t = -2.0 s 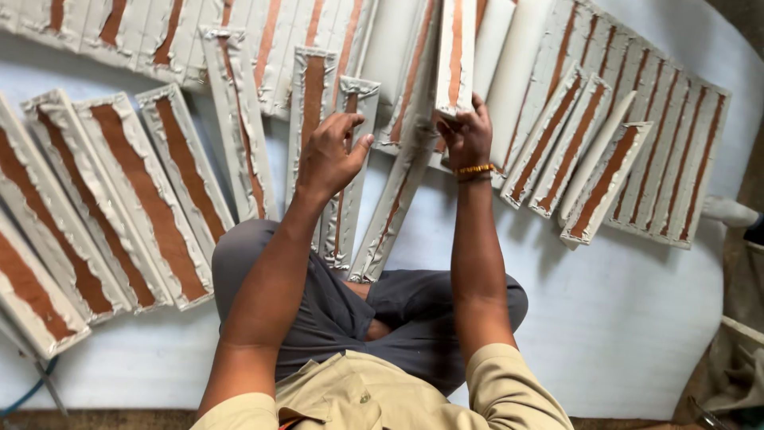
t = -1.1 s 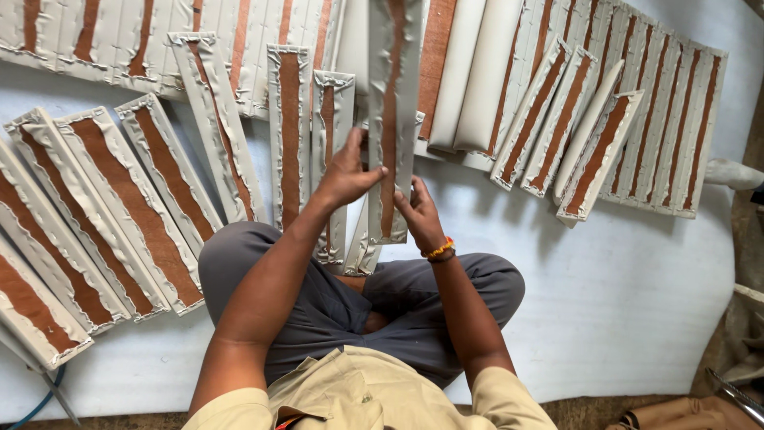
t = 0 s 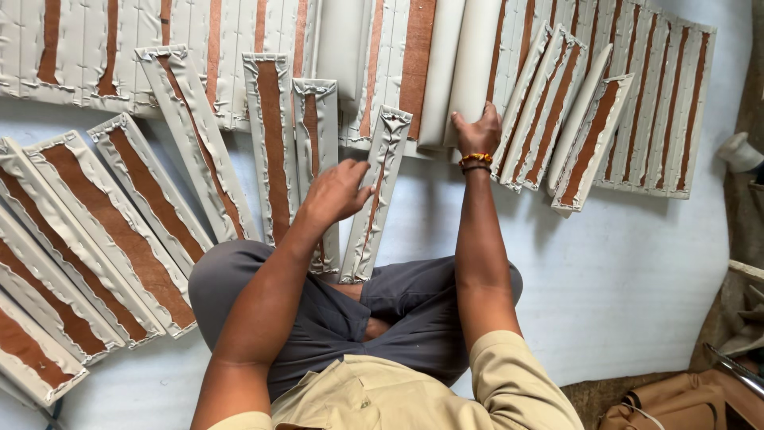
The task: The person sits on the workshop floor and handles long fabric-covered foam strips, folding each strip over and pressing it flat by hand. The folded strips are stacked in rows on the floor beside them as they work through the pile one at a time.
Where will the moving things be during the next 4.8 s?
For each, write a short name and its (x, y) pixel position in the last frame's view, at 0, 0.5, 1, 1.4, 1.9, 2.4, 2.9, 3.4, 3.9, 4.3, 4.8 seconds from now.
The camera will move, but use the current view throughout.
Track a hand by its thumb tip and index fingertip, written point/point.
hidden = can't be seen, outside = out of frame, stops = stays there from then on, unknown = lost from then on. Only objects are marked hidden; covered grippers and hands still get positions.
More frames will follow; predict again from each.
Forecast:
grey padded strip with wrinkled, nearly closed back: (475, 67) (477, 66) (343, 102) (381, 127) (401, 129) (403, 136) (412, 138) (407, 144) (406, 142) (561, 122) (580, 125)
left hand: (372, 189)/(366, 167) (380, 176)/(370, 150) (356, 155)/(349, 127) (378, 169)/(365, 138) (376, 173)/(366, 140) (387, 185)/(373, 168) (391, 188)/(376, 169) (396, 193)/(374, 177) (392, 183)/(378, 162) (386, 208)/(381, 181) (376, 216)/(370, 197)
right hand: (453, 111)/(487, 99) (462, 126)/(483, 129) (373, 209)/(388, 185) (368, 210)/(386, 175) (383, 185)/(399, 167) (408, 177)/(405, 177) (400, 180)/(406, 166) (409, 176)/(401, 168) (402, 189)/(410, 166) (555, 140)/(577, 129) (456, 129)/(492, 106)

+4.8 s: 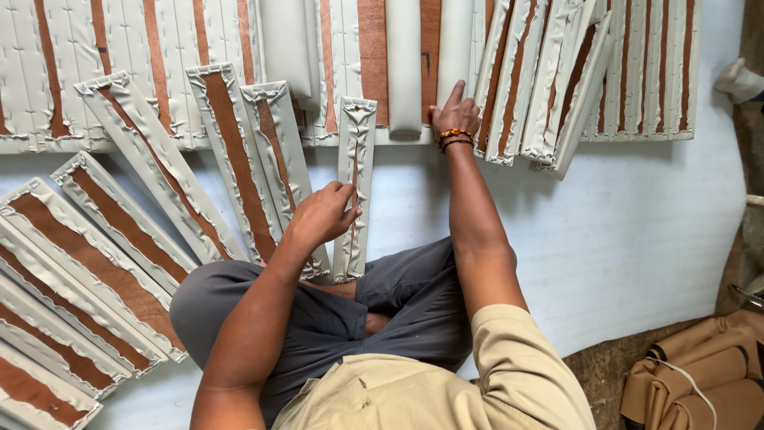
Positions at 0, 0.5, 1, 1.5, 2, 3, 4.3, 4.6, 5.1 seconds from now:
grey padded strip with wavy light brown stripe: (454, 60) (431, 104) (339, 140) (345, 139) (334, 135) (467, 56) stops
grey padded strip with broad dark brown stripe: (403, 62) (403, 62) (403, 62) (403, 62) (403, 62) (404, 63) (343, 134) (321, 137) (324, 131)
left hand: (359, 211)/(350, 192) (370, 191)/(360, 163) (350, 161)/(340, 154) (343, 170)/(342, 160) (338, 172)/(341, 153) (348, 198)/(339, 177) (349, 162)/(332, 151) (323, 145)/(317, 150) (327, 136)/(326, 132)
right hand: (432, 106)/(465, 76) (441, 175)/(432, 138) (379, 241)/(364, 201) (383, 237)/(368, 198) (379, 230)/(370, 197) (392, 109)/(425, 77) (364, 231)/(358, 202) stops

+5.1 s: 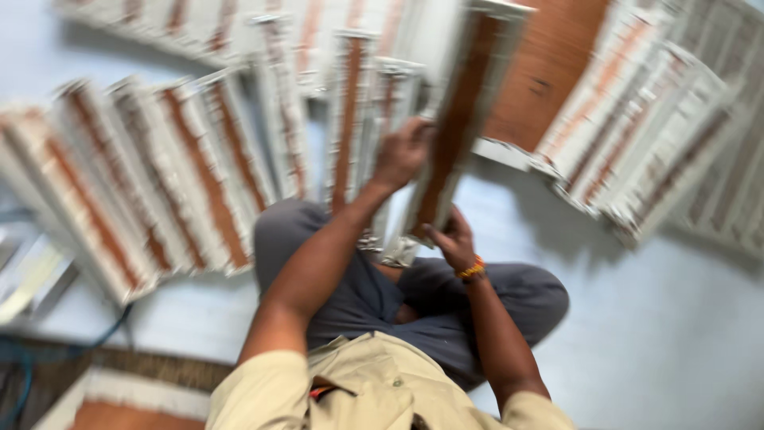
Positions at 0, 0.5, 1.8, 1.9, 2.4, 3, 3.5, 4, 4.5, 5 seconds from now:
grey padded strip with broad dark brown stripe: (463, 119) (307, 33) (21, 214) (175, 204) stops
grey padded strip with narrow brown stripe: (437, 37) (437, 37) (437, 37) (437, 37) (437, 37) (436, 2) (451, 31) (536, 34) (560, 82) (568, 76)
left hand: (433, 129)/(431, 125) (384, 112)/(329, 39) (138, 173)/(72, 174) (167, 148)/(115, 142) (424, 140)/(404, 129) (431, 177)/(423, 174) (387, 123)/(370, 113) (394, 129)/(378, 113) (395, 149)/(382, 130) (394, 152)/(381, 132)
right hand: (426, 226)/(432, 201) (411, 219)/(412, 194) (398, 233)/(395, 221) (398, 231)/(396, 220) (436, 188)/(434, 181) (424, 50)/(475, 26) (451, 51)/(489, 20) (585, 78)/(538, 54) (570, 147)/(542, 118) (556, 137)/(533, 121)

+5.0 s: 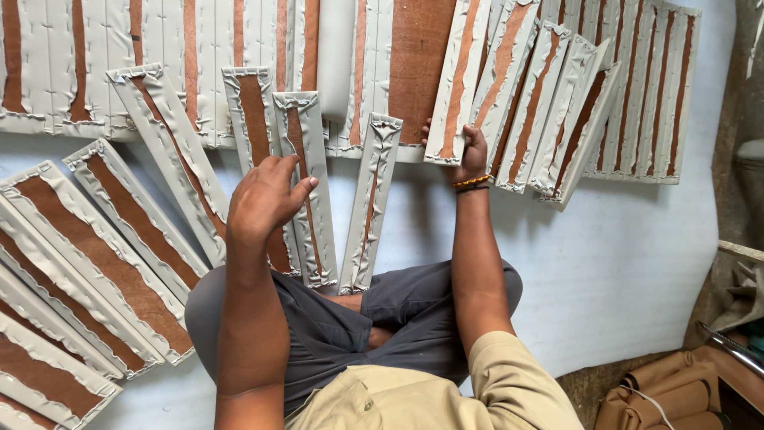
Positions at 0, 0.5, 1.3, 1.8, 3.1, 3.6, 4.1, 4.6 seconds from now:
grey padded strip with narrow brown stripe: (460, 74) (464, 82) (473, 93) stops
grey padded strip with medium brown stripe: (335, 54) (335, 54) (352, 50) (453, 71) (447, 77) stops
grey padded strip with wide light brown stripe: (308, 43) (308, 43) (308, 43) (308, 43) (308, 43) (305, 48) (380, 31) (351, 115)
left hand: (313, 180)/(294, 161) (316, 181)/(297, 165) (309, 184)/(289, 159) (317, 187)/(300, 164) (324, 188)/(307, 167) (319, 191)/(302, 168) (321, 183)/(305, 159) (346, 159)/(332, 147)
right hand: (467, 124)/(442, 112) (466, 121)/(477, 108) (332, 67)/(357, 39) (443, 96)/(457, 85) (407, 58)/(415, 56) (298, 61)/(325, 57) outside/(394, 9) (382, 191)/(384, 172)

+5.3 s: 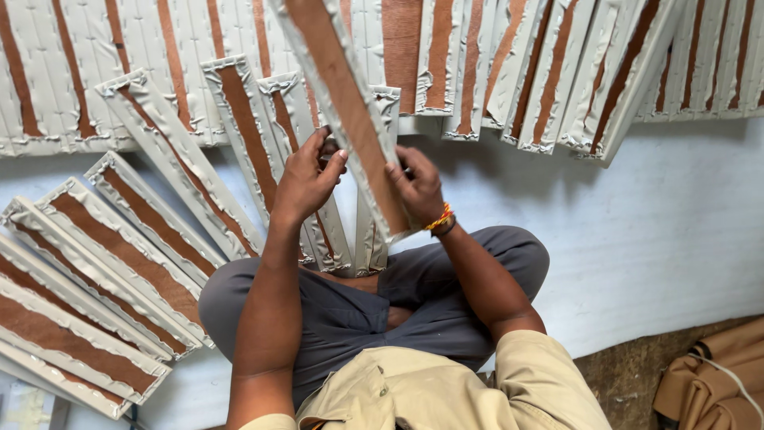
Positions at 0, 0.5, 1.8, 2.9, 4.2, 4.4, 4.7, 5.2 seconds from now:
grey padded strip with medium brown stripe: (439, 54) (439, 54) (409, 166) (379, 119) (535, 94) stops
grey padded strip with wide light brown stripe: (349, 107) (503, 60) stops
short grey strip with thin stripe and puckered ends: (372, 239) (372, 239) (372, 239) (372, 239) (372, 239) (369, 173) (342, 162) (337, 160)
left hand: (344, 152)/(333, 136) (347, 175)/(334, 149) (385, 177)/(362, 124) (351, 150)/(339, 116) (321, 154)/(302, 143) (341, 184)/(313, 165) (333, 194)/(303, 169) (328, 196)/(295, 166)
right hand: (392, 165)/(393, 148) (510, 63)/(523, 57) (446, 133)/(429, 127) (368, 220)/(360, 202) (394, 163)/(413, 148) (359, 182)/(379, 162) (343, 169)/(357, 143) (336, 178)/(343, 152)

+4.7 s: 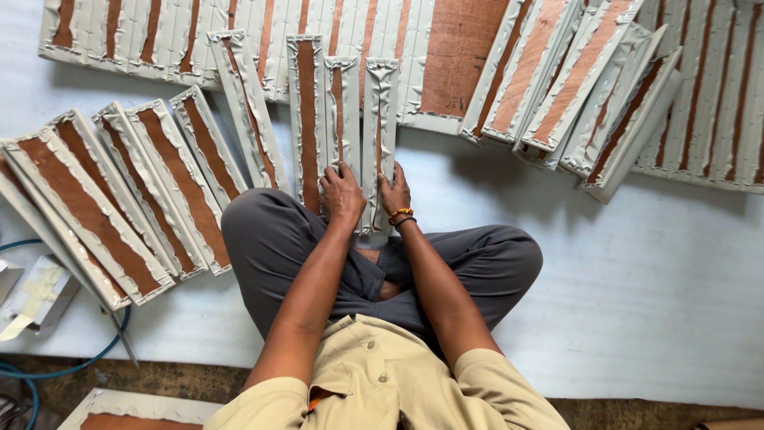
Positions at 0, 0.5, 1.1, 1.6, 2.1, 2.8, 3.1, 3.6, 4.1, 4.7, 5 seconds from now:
short grey strip with thin stripe and puckered ends: (378, 146) (380, 144) (395, 141) (392, 147) (392, 149) (392, 141) (388, 130) (392, 118) stops
short grey strip with tapering stripe: (344, 143) (337, 141) (351, 138) (356, 150) (358, 151) (358, 143) (359, 130) (350, 122) stops
left hand: (361, 185)/(341, 157) (356, 186)/(336, 151) (370, 171)/(344, 133) (381, 178)/(343, 134) (382, 179)/(343, 135) (381, 178)/(343, 137) (386, 176)/(346, 135) (254, 272)/(235, 266) (299, 338)/(245, 306) (297, 345)/(250, 313) (282, 323)/(245, 298)
right hand: (376, 163)/(392, 145) (368, 169)/(378, 151) (382, 164)/(393, 143) (386, 166)/(395, 144) (388, 167)/(398, 145) (386, 167)/(398, 144) (387, 162)/(399, 143) (434, 131)/(439, 127) (250, 92)/(237, 76) (245, 109)/(207, 91) (360, 178)/(336, 166)

